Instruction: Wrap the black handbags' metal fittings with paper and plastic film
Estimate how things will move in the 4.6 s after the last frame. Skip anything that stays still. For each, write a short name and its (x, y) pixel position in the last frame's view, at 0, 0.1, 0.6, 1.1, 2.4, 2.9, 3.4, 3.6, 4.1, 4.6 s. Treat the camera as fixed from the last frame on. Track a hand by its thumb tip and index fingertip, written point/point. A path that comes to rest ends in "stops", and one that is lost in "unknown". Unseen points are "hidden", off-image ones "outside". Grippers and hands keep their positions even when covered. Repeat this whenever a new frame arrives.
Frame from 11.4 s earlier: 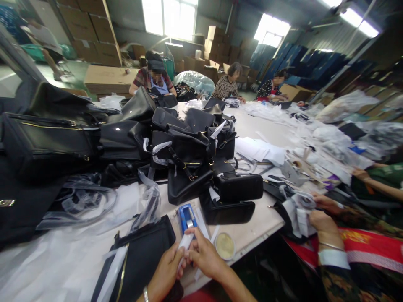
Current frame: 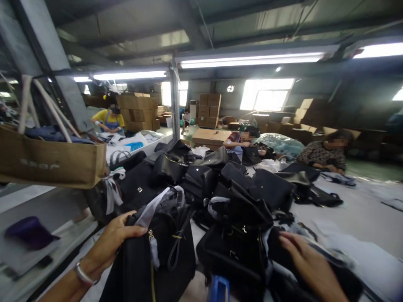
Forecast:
black handbag with gold zipper and thin straps: (157, 260) (149, 271) (149, 297) outside (158, 292) (172, 277) (152, 279) (151, 275) (155, 281) (154, 294)
left hand: (147, 229)/(149, 217) (140, 240)/(146, 229) (141, 267)/(143, 272) (151, 261)/(168, 257) (176, 243)/(176, 248) (173, 240)/(175, 241) (167, 230)/(167, 235) (164, 231)/(164, 236) (162, 232)/(162, 232) (145, 249)/(145, 245)
right hand: (287, 243)/(282, 236) (239, 250)/(232, 235) outside/(166, 290) (173, 278)/(169, 279) (192, 278)/(192, 294) (192, 281)/(193, 280) (206, 242)/(210, 236) (214, 213)/(219, 207) (196, 242)/(199, 239) (185, 285)/(184, 292)

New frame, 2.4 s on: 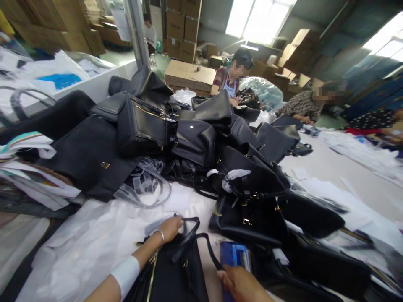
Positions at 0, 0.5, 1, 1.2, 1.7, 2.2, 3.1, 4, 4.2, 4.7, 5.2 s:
black handbag with gold zipper and thin straps: (173, 273) (183, 252) (168, 279) (168, 284) (171, 275) (171, 277) (184, 301) (183, 287) (178, 294) (180, 296) (180, 296)
left hand: (182, 222)/(182, 225) (180, 225)/(181, 222) (170, 218)/(170, 221) (167, 222)/(167, 223) (164, 223)/(162, 219) (147, 254)/(142, 241) (155, 285)/(154, 272) (108, 295)/(116, 273) (128, 285)/(129, 271) (119, 269)/(111, 283) (113, 277)/(108, 290)
right hand: (221, 272)/(222, 284) (214, 261)/(212, 257) (255, 257)/(249, 236) (281, 226)/(273, 206) (228, 245)/(225, 234) (210, 274)/(209, 278) (255, 282)/(238, 256) (206, 253)/(204, 241) (198, 265)/(191, 249) (173, 294)/(165, 291) (126, 279)/(129, 283)

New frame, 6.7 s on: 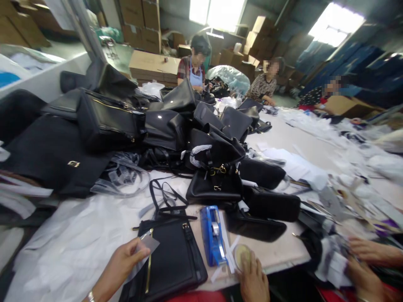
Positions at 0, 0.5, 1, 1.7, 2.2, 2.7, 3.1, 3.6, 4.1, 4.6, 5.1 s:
black handbag with gold zipper and thin straps: (167, 258) (167, 258) (167, 258) (167, 248) (164, 247) (164, 246) (165, 247) stops
clear plastic film sleeve: (147, 247) (143, 251) (133, 253) (126, 242) (125, 248) (129, 246) (130, 246) (130, 246) (130, 247) (132, 246) (132, 241)
left hand: (151, 248)/(143, 256) (149, 250)/(143, 257) (143, 257)/(142, 256) (138, 239)/(136, 246) (141, 240)/(138, 248) (143, 241)/(141, 248) (144, 241)/(141, 247) (143, 241)/(141, 247) (143, 241)/(140, 247) (144, 238)/(144, 247) (146, 232)/(144, 245)
right hand: (245, 269)/(245, 257) (177, 238)/(184, 244) (144, 249)/(148, 254) (168, 206)/(168, 209) (160, 210)/(161, 212) (162, 210)/(163, 212) (163, 211)/(164, 213) (163, 213)/(164, 214) (164, 212)/(166, 214) (155, 221)/(157, 222) (159, 222)/(159, 222)

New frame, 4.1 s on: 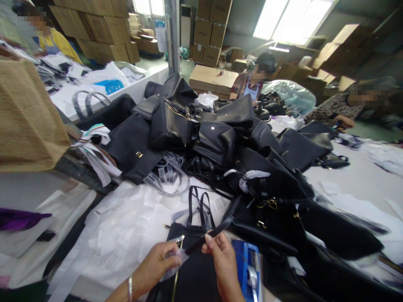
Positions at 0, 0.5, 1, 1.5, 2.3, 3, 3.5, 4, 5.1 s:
black handbag with gold zipper and thin straps: (193, 270) (192, 269) (192, 270) (192, 269) (193, 253) (199, 256) (201, 261) (199, 263) (202, 280)
clear plastic film sleeve: (174, 262) (175, 261) (176, 256) (181, 258) (159, 248) (159, 250) (159, 250) (159, 250) hidden
left hand: (182, 258)/(178, 263) (183, 254)/(180, 264) (186, 249)/(181, 261) (185, 247)/(181, 263) (196, 252)/(197, 252) (195, 249)/(198, 247) (204, 250)/(208, 244) (207, 239)/(206, 233) (183, 294)/outside
right hand: (208, 236)/(207, 237) (197, 241)/(196, 241) (201, 244)/(197, 241) (203, 245)/(197, 241) (184, 195)/(185, 197) (229, 207)/(227, 204) (238, 215)/(232, 214) (237, 218)/(231, 218) (198, 252)/(209, 215)

